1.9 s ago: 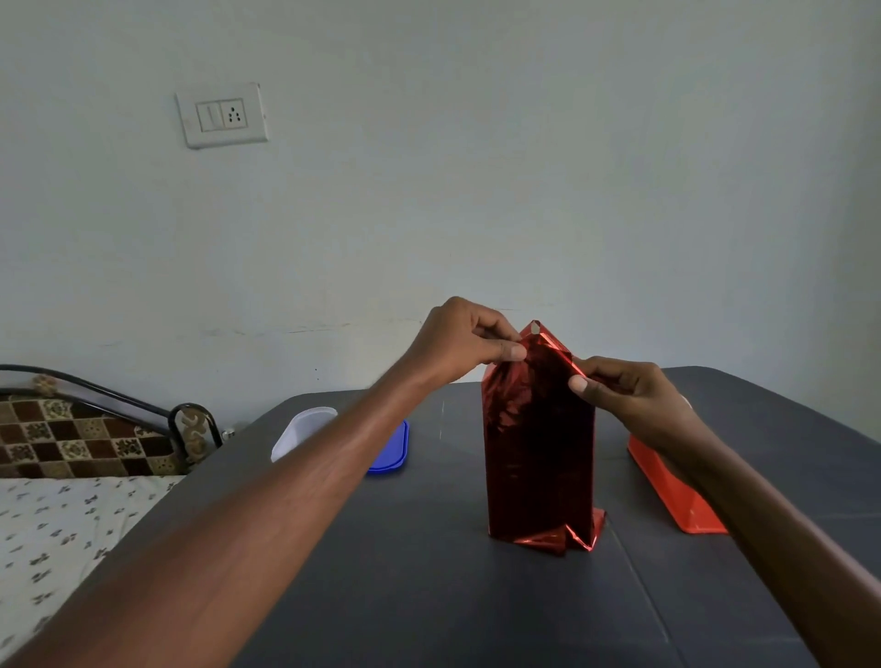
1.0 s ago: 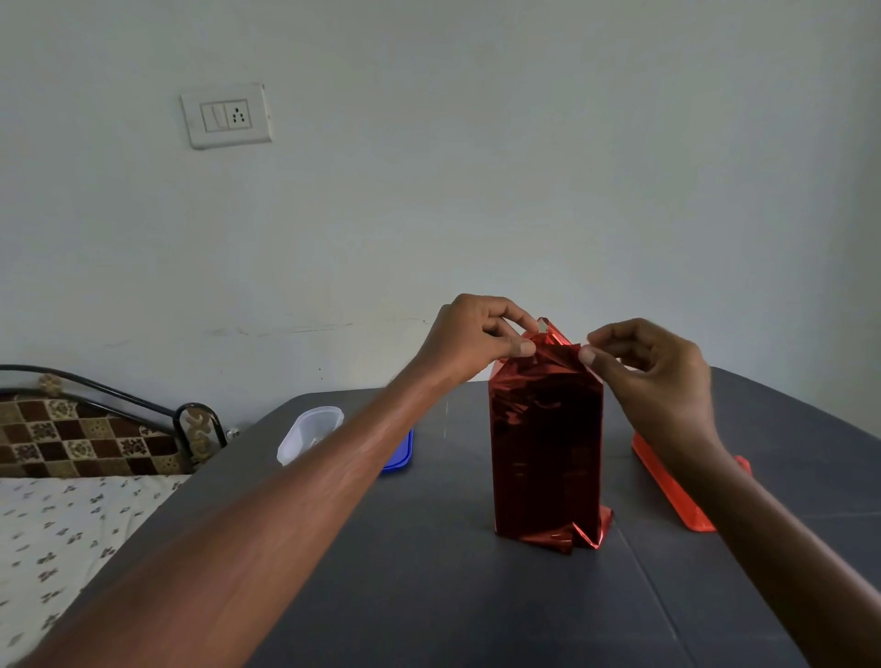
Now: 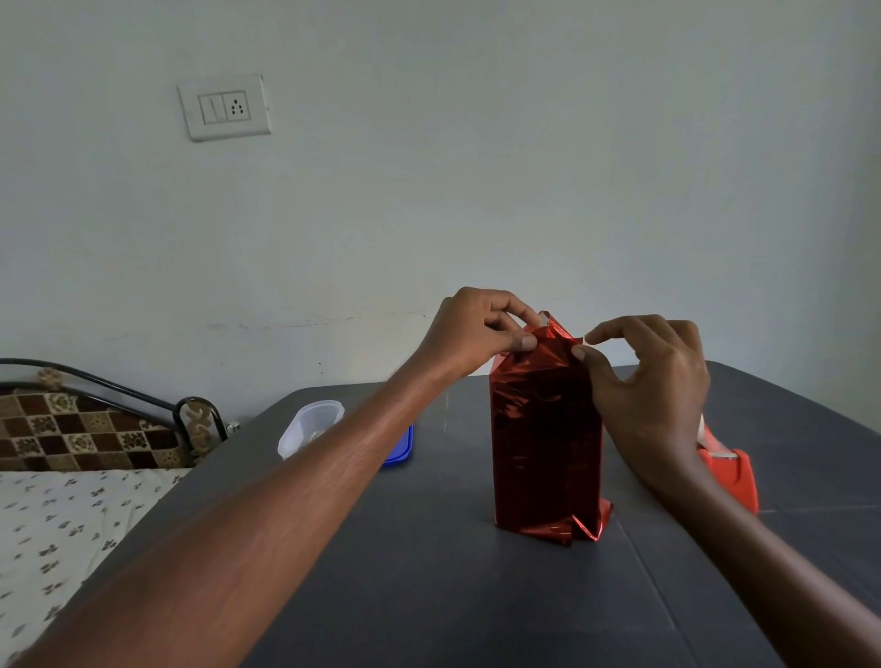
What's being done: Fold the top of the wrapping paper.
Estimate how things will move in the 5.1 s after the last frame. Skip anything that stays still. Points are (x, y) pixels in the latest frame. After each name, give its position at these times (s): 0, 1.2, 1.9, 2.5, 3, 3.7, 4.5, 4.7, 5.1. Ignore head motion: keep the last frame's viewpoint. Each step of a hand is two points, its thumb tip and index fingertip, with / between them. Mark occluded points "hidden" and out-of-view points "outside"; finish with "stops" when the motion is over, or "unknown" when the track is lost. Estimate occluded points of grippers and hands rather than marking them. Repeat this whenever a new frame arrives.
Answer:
left hand: (535, 342)/(537, 323) (533, 333)/(535, 316) (527, 337)/(524, 327) (524, 332)/(519, 340) (526, 347)/(520, 356) (525, 352)/(523, 353) (517, 356)/(534, 352) (511, 356)/(530, 353) (503, 330)/(509, 313)
right hand: (584, 349)/(592, 344) (568, 337)/(573, 340) (560, 347)/(565, 344) (562, 331)/(567, 340) (564, 347)/(568, 353) (564, 352)/(568, 355) (569, 350)/(561, 355) stops

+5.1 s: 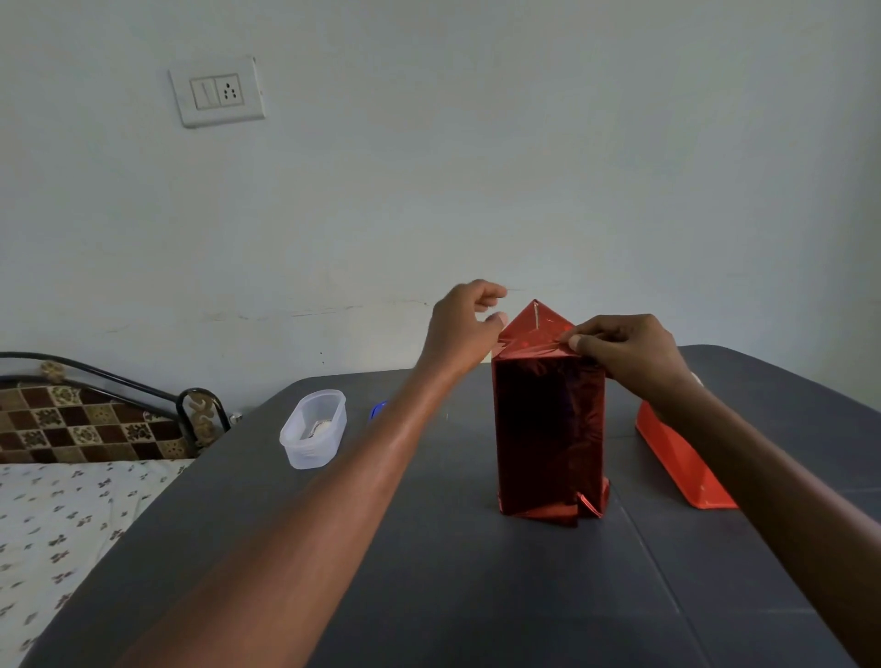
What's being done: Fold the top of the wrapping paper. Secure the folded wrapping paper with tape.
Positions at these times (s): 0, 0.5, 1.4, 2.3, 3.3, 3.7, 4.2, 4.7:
piece of clear tape: hidden hidden hidden (731, 442) (677, 360) (572, 331) (570, 344) (576, 342)
left hand: (505, 316)/(511, 298) (570, 383)/(553, 324) (568, 384)/(551, 323) (569, 385)/(553, 326) (587, 387)/(554, 333) (574, 384)/(547, 326) stops
right hand: (575, 337)/(565, 338) (582, 337)/(566, 337) (733, 438)/(747, 440) (753, 447)/(749, 462) (668, 339)/(673, 355) (564, 326)/(585, 335) (562, 338)/(590, 345) (574, 330)/(586, 349)

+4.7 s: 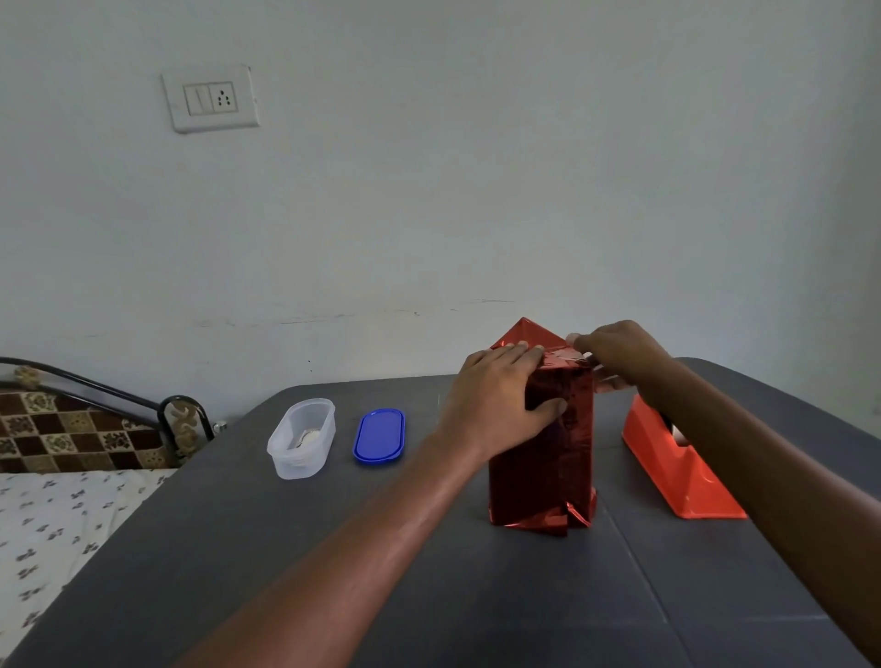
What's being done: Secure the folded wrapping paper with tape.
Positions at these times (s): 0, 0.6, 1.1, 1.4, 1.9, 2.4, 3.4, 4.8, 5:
piece of clear tape: hidden hidden hidden hidden hidden hidden (711, 433) (561, 306) (521, 320)
right hand: (564, 342)/(575, 361) (551, 349)/(558, 372) (576, 345)/(559, 377) (573, 343)/(554, 379) (584, 344)/(562, 380) (702, 426)/(710, 431) (731, 441)/(728, 455) (563, 305)/(568, 309) (517, 316)/(521, 315)

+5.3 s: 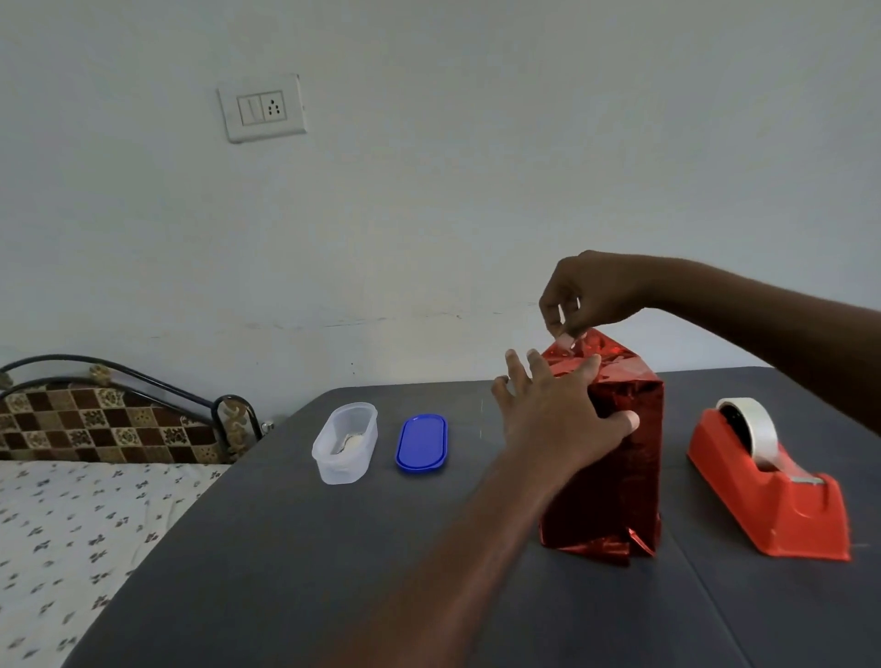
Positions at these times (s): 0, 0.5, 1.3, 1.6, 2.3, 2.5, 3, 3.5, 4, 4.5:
box wrapped in red foil paper: (603, 455) (603, 453) (604, 454) (604, 456) (602, 455) (603, 456) (599, 455) (584, 468) (586, 473) (592, 472)
piece of clear tape: (564, 342) (556, 363) (554, 359) hidden hidden hidden hidden hidden hidden hidden
left hand: (634, 415)/(595, 348) (629, 417)/(589, 349) (633, 423)/(594, 351) (632, 423)/(595, 354) (632, 424)/(595, 352) (636, 415)/(592, 346) (583, 352)/(550, 334) (551, 361)/(546, 368) (535, 336)/(545, 334) (567, 357)/(566, 329)
right hand: (558, 345)/(560, 340) (549, 364)/(544, 342) (549, 364)/(552, 352) (553, 367)/(558, 365) (572, 334)/(574, 321) (605, 306)/(599, 304) (620, 382)/(600, 370) (543, 420)/(593, 388) (537, 415)/(605, 384) (632, 419)/(595, 381)

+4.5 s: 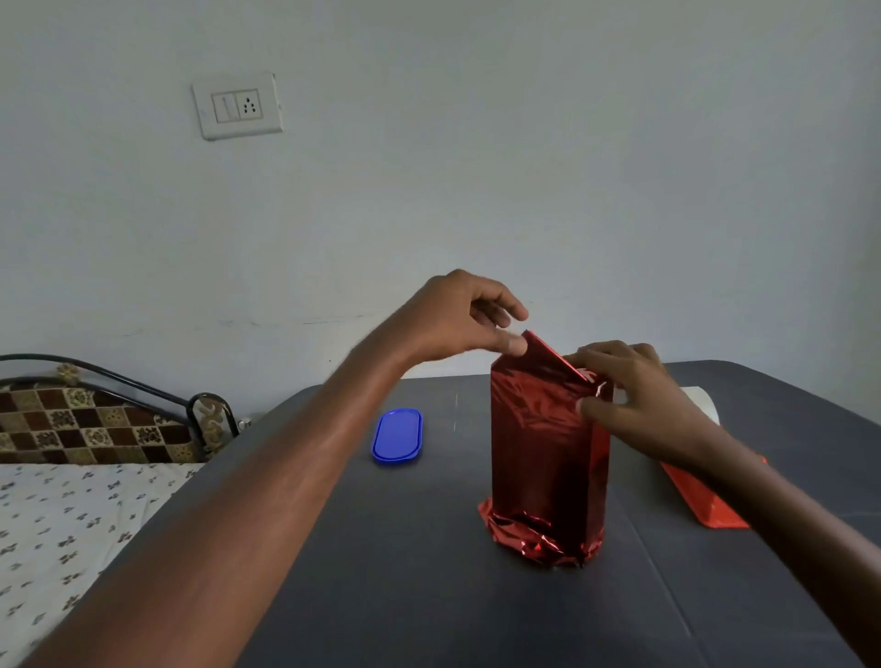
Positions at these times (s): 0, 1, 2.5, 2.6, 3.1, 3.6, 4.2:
left hand: (525, 349)/(525, 323) (549, 340)/(545, 337) (530, 355)/(535, 339) (512, 342)/(524, 335) (550, 393)/(538, 349) (546, 384)/(533, 345) (555, 383)/(543, 346)
right hand: (584, 404)/(553, 372) (590, 400)/(558, 383) (586, 364)/(556, 362) (589, 363)/(558, 361) (592, 366)/(557, 361) (728, 443)/(734, 448) (740, 453)/(743, 447)

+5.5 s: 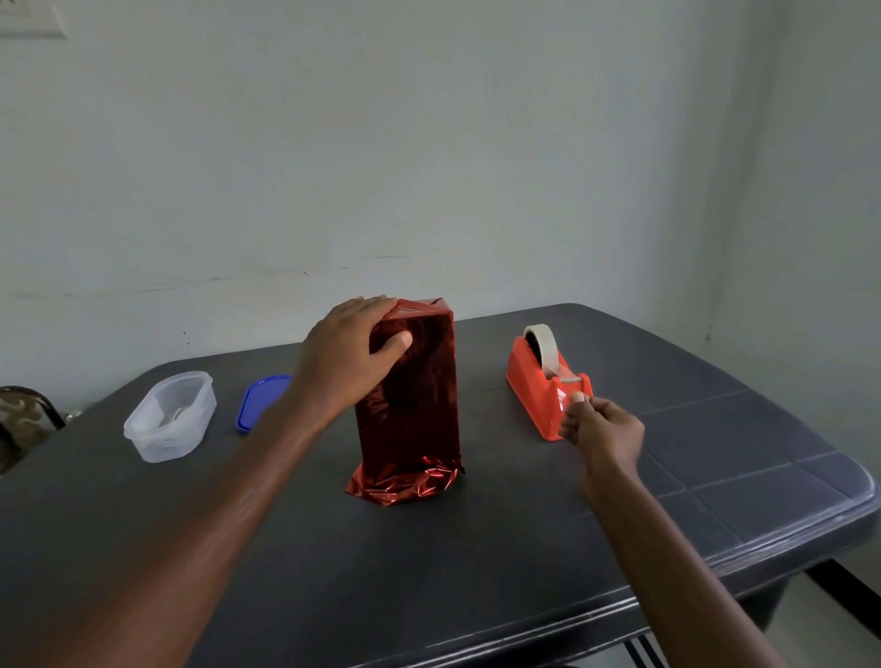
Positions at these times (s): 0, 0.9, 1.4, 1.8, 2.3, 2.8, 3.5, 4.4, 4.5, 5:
box wrapped in red foil paper: (407, 399) (405, 398) (409, 401) (408, 400) (406, 400) (408, 400) (408, 402) (405, 398) (407, 399) (347, 366)
piece of clear tape: (567, 397) (401, 297) (397, 309) (408, 307) hidden hidden hidden hidden hidden hidden
left hand: (405, 332)/(393, 295) (404, 331)/(379, 291) (406, 331)/(386, 310) (406, 327)/(380, 328) (371, 281)/(353, 306) (362, 310)/(370, 304) (385, 301)/(379, 303) (396, 373)/(370, 345) (400, 403)/(372, 368) (391, 346)/(346, 327)
right hand: (573, 393)/(567, 402) (391, 288)/(405, 291) (387, 303)/(412, 304) (415, 290)/(434, 302) (403, 304)/(411, 317) (422, 309)/(414, 315) (404, 299)/(406, 319) (427, 303)/(405, 304) (432, 303)/(411, 301) (396, 336)/(389, 271)

